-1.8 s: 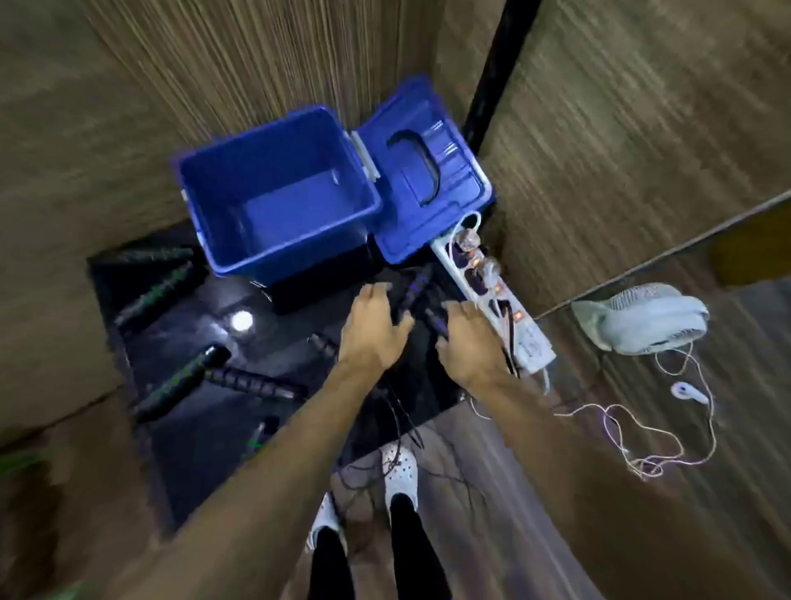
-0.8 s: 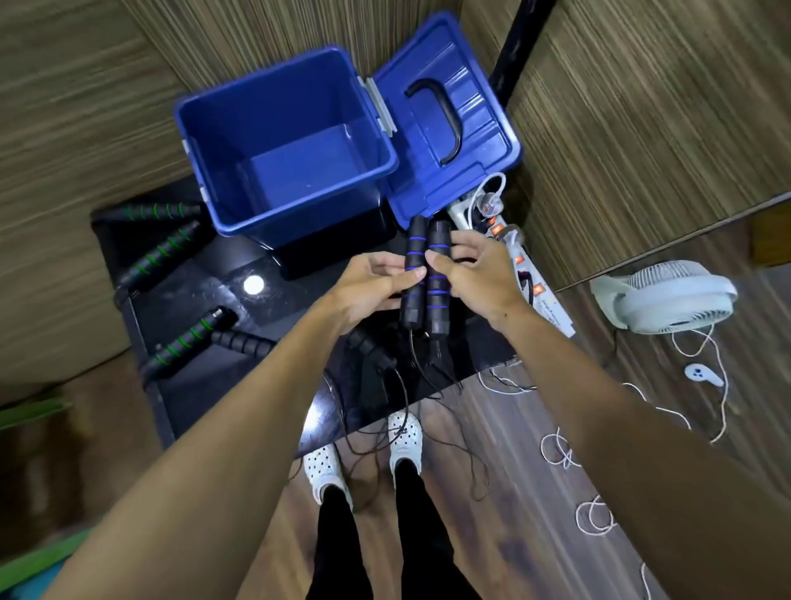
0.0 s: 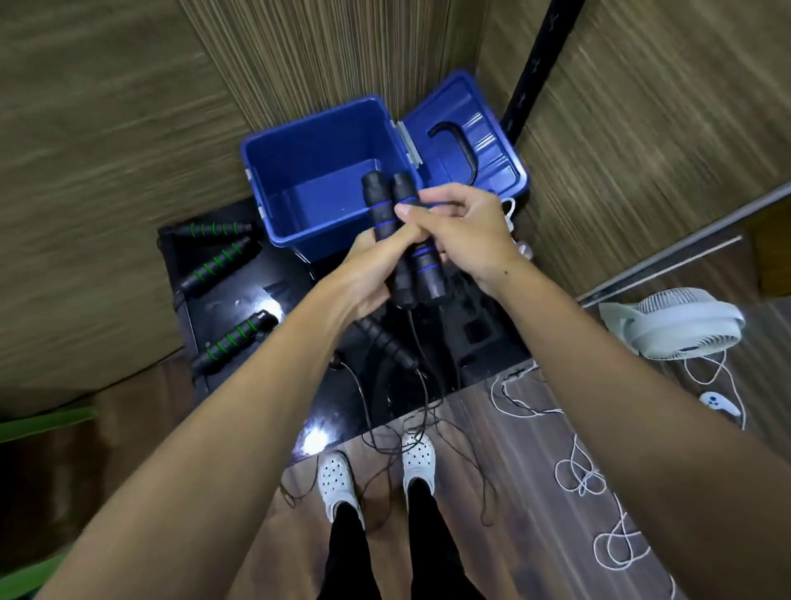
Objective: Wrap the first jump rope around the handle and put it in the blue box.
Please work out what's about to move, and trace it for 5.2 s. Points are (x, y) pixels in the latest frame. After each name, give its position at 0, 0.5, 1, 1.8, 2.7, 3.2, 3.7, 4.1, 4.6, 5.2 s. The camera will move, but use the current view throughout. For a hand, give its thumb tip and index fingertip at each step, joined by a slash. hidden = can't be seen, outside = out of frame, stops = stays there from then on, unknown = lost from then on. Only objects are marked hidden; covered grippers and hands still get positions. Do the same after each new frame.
jump rope with blue-striped black handles: (405, 240) (336, 204) (184, 78) outside (108, 270) (100, 321) (123, 365) (125, 327) (161, 264) (172, 357)
left hand: (429, 230)/(439, 232) (378, 197)/(393, 193) (250, 49)/(236, 62) outside (206, 264)/(205, 275) (227, 288)/(250, 331) (263, 375)/(247, 397) (217, 342)/(198, 365) (234, 233)/(220, 227) (268, 369)/(254, 319)
right hand: (398, 208)/(412, 203) (341, 147)/(334, 176) (280, 279)/(328, 304) (295, 233)/(487, 206) outside outside/(55, 26) outside outside/(241, 153) (242, 273)/(252, 349) (261, 296)/(157, 244)

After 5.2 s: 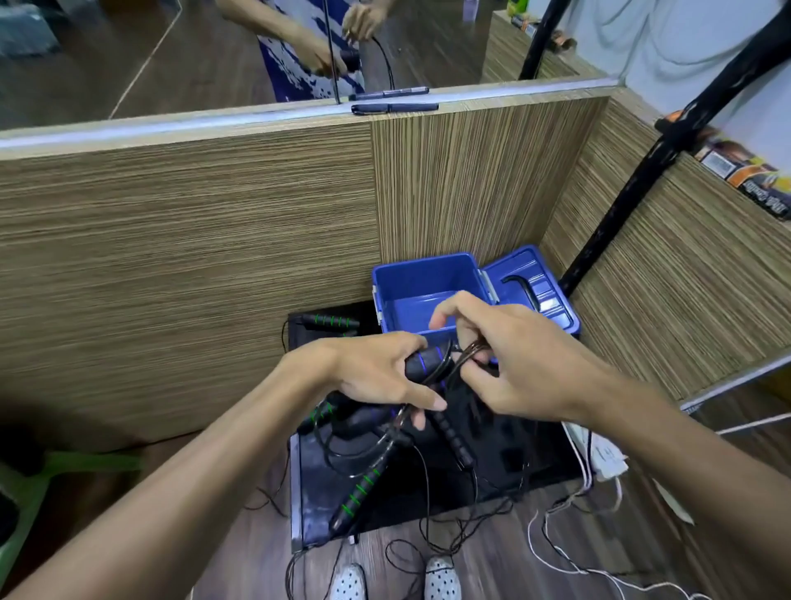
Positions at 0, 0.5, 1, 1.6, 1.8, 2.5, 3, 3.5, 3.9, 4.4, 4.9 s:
jump rope with blue-striped black handles: (405, 386) (411, 406) (426, 388) (445, 403) (448, 393) (380, 327) (436, 377) (422, 312) (406, 316) (384, 355) (452, 404)
left hand: (448, 405)/(432, 378) (459, 434)/(446, 424) (439, 436)/(404, 419) (461, 447)/(435, 433) (455, 433)/(420, 426) (409, 341)/(384, 364) (452, 405)/(414, 369) (452, 349)/(417, 350) (437, 339)/(404, 328) (408, 382)/(368, 365) (459, 450)/(433, 400)
right hand: (470, 361)/(439, 329) (457, 381)/(472, 382) (428, 368)/(472, 381) (406, 349)/(458, 323) (397, 319)/(459, 322) (426, 373)/(448, 411) (441, 335)/(463, 330) (433, 330)/(456, 362) (442, 344)/(451, 379) (441, 383)/(478, 392) (422, 354)/(456, 350)

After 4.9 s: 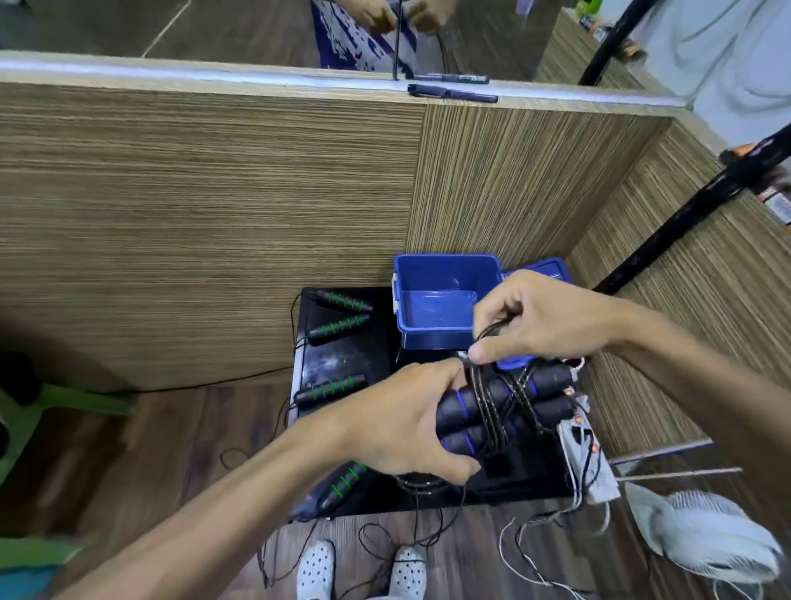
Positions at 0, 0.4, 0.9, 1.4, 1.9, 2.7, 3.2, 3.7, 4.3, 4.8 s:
jump rope with blue-striped black handles: (480, 411) (474, 392) (461, 332) (428, 367) (482, 428) (423, 330) (456, 412) (473, 366) (450, 343) (452, 396)
left hand: (480, 459)/(459, 404) (467, 444)/(447, 405) (478, 376)/(426, 338) (419, 394)/(398, 351) (462, 470)/(439, 414) (435, 358)/(391, 326) (457, 449)/(442, 389) (481, 418)/(437, 368) (465, 374)/(417, 335) (462, 424)/(460, 379)
right hand: (458, 356)/(490, 357) (478, 329)/(504, 356) (466, 362)/(464, 368) (441, 374)/(484, 398) (463, 379)/(479, 389) (452, 397)/(464, 433) (454, 374)/(487, 372) (484, 379)/(476, 386) (462, 398)/(456, 418) (455, 398)/(503, 386)

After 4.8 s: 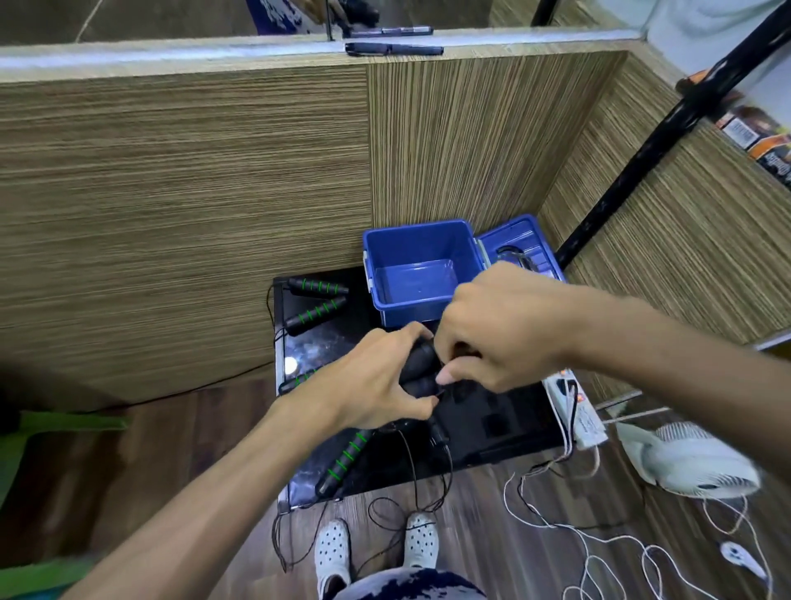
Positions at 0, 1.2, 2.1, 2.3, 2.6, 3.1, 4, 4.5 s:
jump rope with blue-striped black handles: (423, 369) (394, 307) (362, 291) (369, 292) (377, 292) (360, 308) (349, 287) (344, 297)
left hand: (437, 395)/(432, 350) (401, 332)/(394, 345) (361, 306)/(374, 322) (371, 303)/(376, 319) (391, 305)/(386, 323) (355, 327)/(376, 332) (358, 315)/(352, 330) (359, 327)/(337, 333)
right hand: (423, 370)/(471, 352) (443, 220)/(413, 218) (420, 254)/(442, 268) (449, 259)/(474, 272) (464, 248)/(451, 246) (417, 269)/(396, 250) (420, 227)/(406, 225) (407, 258)/(399, 260)

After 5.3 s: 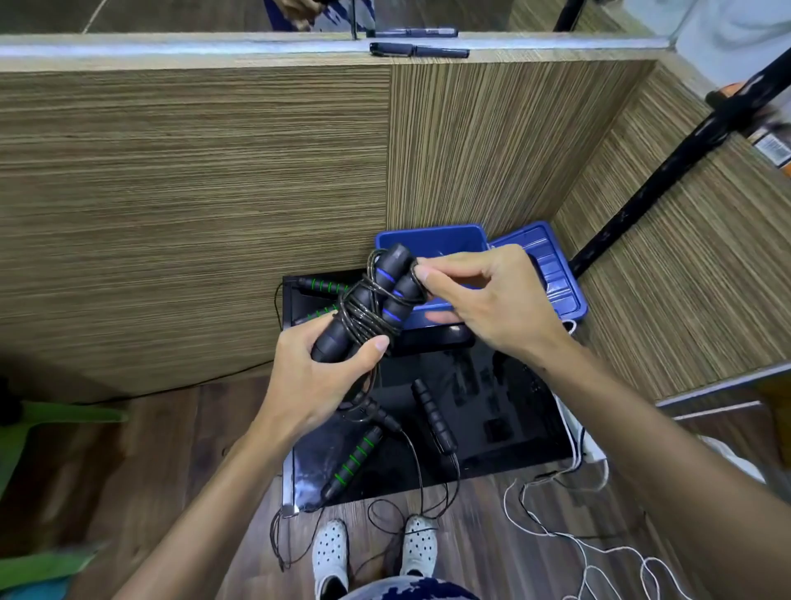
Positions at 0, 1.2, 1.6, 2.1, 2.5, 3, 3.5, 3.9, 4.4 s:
jump rope with blue-striped black handles: (371, 312) (400, 333) (400, 321) (403, 322) (411, 327) (430, 338) (439, 347) (436, 284) (431, 268)
left hand: (382, 338)/(361, 356) (414, 358)/(402, 358) (421, 333)/(414, 336) (431, 341)/(418, 320) (438, 331)/(427, 332) (456, 353)/(451, 339) (463, 358)/(441, 365) (456, 298)/(416, 298) (392, 268)/(381, 254)
right hand: (424, 275)/(416, 268) (450, 299)/(452, 315) (443, 266)/(434, 271) (439, 266)/(431, 266) (442, 279)/(470, 281) (467, 316)/(436, 286) (464, 376)/(449, 327) (451, 310)/(449, 285) (433, 286)/(452, 275)

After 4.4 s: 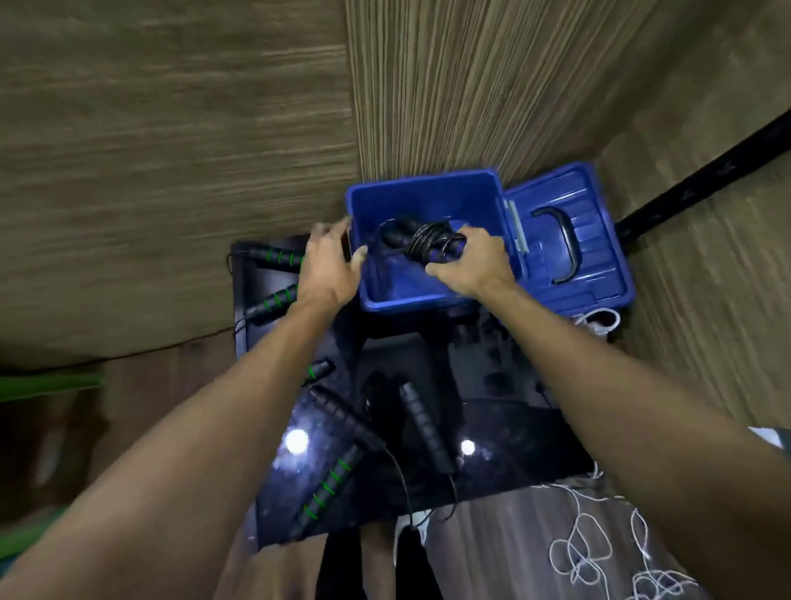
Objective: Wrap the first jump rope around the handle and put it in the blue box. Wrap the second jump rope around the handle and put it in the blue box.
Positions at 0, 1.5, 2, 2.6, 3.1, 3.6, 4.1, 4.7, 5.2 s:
jump rope with blue-striped black handles: (423, 241) (390, 260) stops
jump rope with plain black handles: (410, 427) (410, 427) (410, 427) (410, 427) (410, 427) (410, 427) (384, 414) (415, 406) (415, 399)
left hand: (368, 244)/(353, 220) (356, 239)/(342, 213) (356, 239)/(343, 211) (358, 239)/(343, 211) (359, 235)/(336, 207) (345, 318)/(335, 308) (349, 398)/(304, 407) (419, 398)/(402, 388) (410, 390)/(390, 376)
right hand: (426, 268)/(452, 248) (381, 266)/(404, 282) (372, 272)/(400, 267) (385, 269)/(396, 257) (386, 252)/(399, 239) (406, 277)/(411, 258) (412, 438)/(435, 406) (425, 400)/(420, 391) (418, 420)/(416, 396)

